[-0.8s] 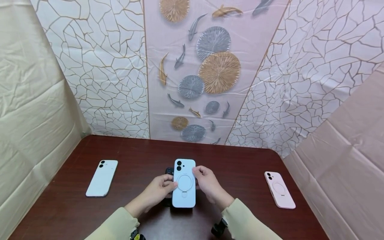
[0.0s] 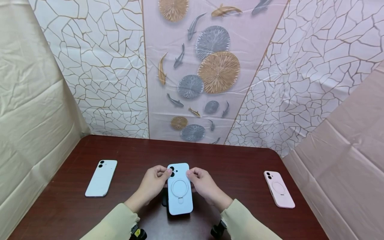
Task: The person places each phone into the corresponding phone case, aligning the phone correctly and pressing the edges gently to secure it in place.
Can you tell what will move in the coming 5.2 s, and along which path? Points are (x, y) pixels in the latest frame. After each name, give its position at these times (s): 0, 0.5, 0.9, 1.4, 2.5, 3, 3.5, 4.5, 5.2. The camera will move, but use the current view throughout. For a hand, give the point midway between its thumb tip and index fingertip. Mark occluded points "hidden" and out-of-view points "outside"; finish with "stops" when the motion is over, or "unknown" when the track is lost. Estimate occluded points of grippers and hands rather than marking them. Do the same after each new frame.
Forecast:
phone in light blue case: (179, 189) (180, 189) (181, 183) (182, 181) (185, 188) (185, 188) (184, 181) (184, 181) (183, 187)
left hand: (175, 170) (178, 171) (180, 178) (181, 184) (183, 190) (184, 191) (183, 185) (183, 186) (179, 169)
right hand: (190, 173) (190, 173) (193, 169) (195, 168) (192, 164) (193, 164) (196, 163) (196, 164) (193, 168)

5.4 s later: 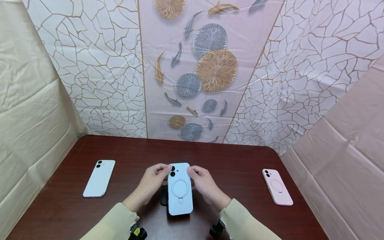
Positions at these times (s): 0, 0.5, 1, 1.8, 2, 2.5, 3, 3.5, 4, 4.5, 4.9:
phone in light blue case: (179, 189) (179, 191) (184, 182) (187, 179) (189, 176) (188, 175) (190, 173) (189, 172) (186, 175) (184, 174) (182, 170)
left hand: (176, 166) (175, 168) (182, 176) (185, 185) (187, 189) (186, 189) (188, 191) (186, 189) (183, 179) (182, 180) (180, 177)
right hand: (190, 169) (189, 170) (195, 164) (198, 161) (201, 158) (200, 158) (203, 156) (202, 156) (199, 158) (196, 163) (193, 168)

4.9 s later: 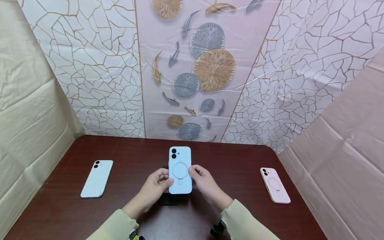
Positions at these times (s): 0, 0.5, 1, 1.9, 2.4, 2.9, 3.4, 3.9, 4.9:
phone in light blue case: (180, 170) (180, 171) (176, 167) (176, 166) (178, 168) (178, 170) (178, 168) (182, 168) (201, 181)
left hand: (178, 177) (178, 177) (175, 173) (174, 171) (176, 173) (177, 175) (176, 173) (180, 177) (199, 187)
right hand: (191, 167) (190, 169) (187, 175) (187, 179) (188, 172) (189, 173) (189, 172) (192, 173) (209, 176)

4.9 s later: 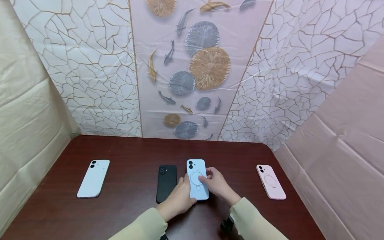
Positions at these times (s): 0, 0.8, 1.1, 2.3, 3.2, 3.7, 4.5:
left hand: (196, 185) (197, 187) (197, 188) (199, 195) (198, 190) (186, 174) (107, 175)
right hand: (205, 173) (206, 178) (207, 179) (207, 180) (207, 180) (217, 173) (269, 178)

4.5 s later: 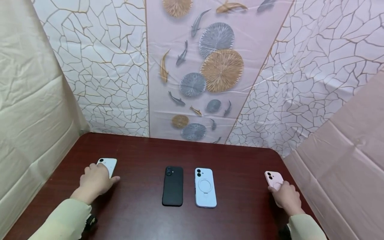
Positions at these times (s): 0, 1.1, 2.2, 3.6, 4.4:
white phone: (105, 171) (104, 174) (107, 175) (127, 175) (148, 177)
pink phone case: (278, 187) (279, 188) (279, 187) (254, 176) (196, 171)
left hand: (115, 175) (110, 180) (109, 177) (125, 169) (146, 174)
right hand: (279, 185) (281, 187) (282, 186) (263, 169) (207, 162)

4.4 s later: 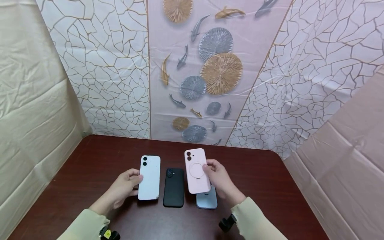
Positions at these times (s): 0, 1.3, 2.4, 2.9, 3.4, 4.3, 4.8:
white phone: (149, 177) (158, 181) hidden hidden hidden hidden hidden
pink phone case: (197, 171) (171, 182) (169, 184) (170, 186) (172, 190) (173, 187) (171, 191)
left hand: (147, 175) (163, 175) (168, 179) (169, 179) (172, 183) (172, 181) (168, 172)
right hand: (207, 163) (182, 174) (182, 176) (184, 174) (187, 168) (185, 172) (183, 175)

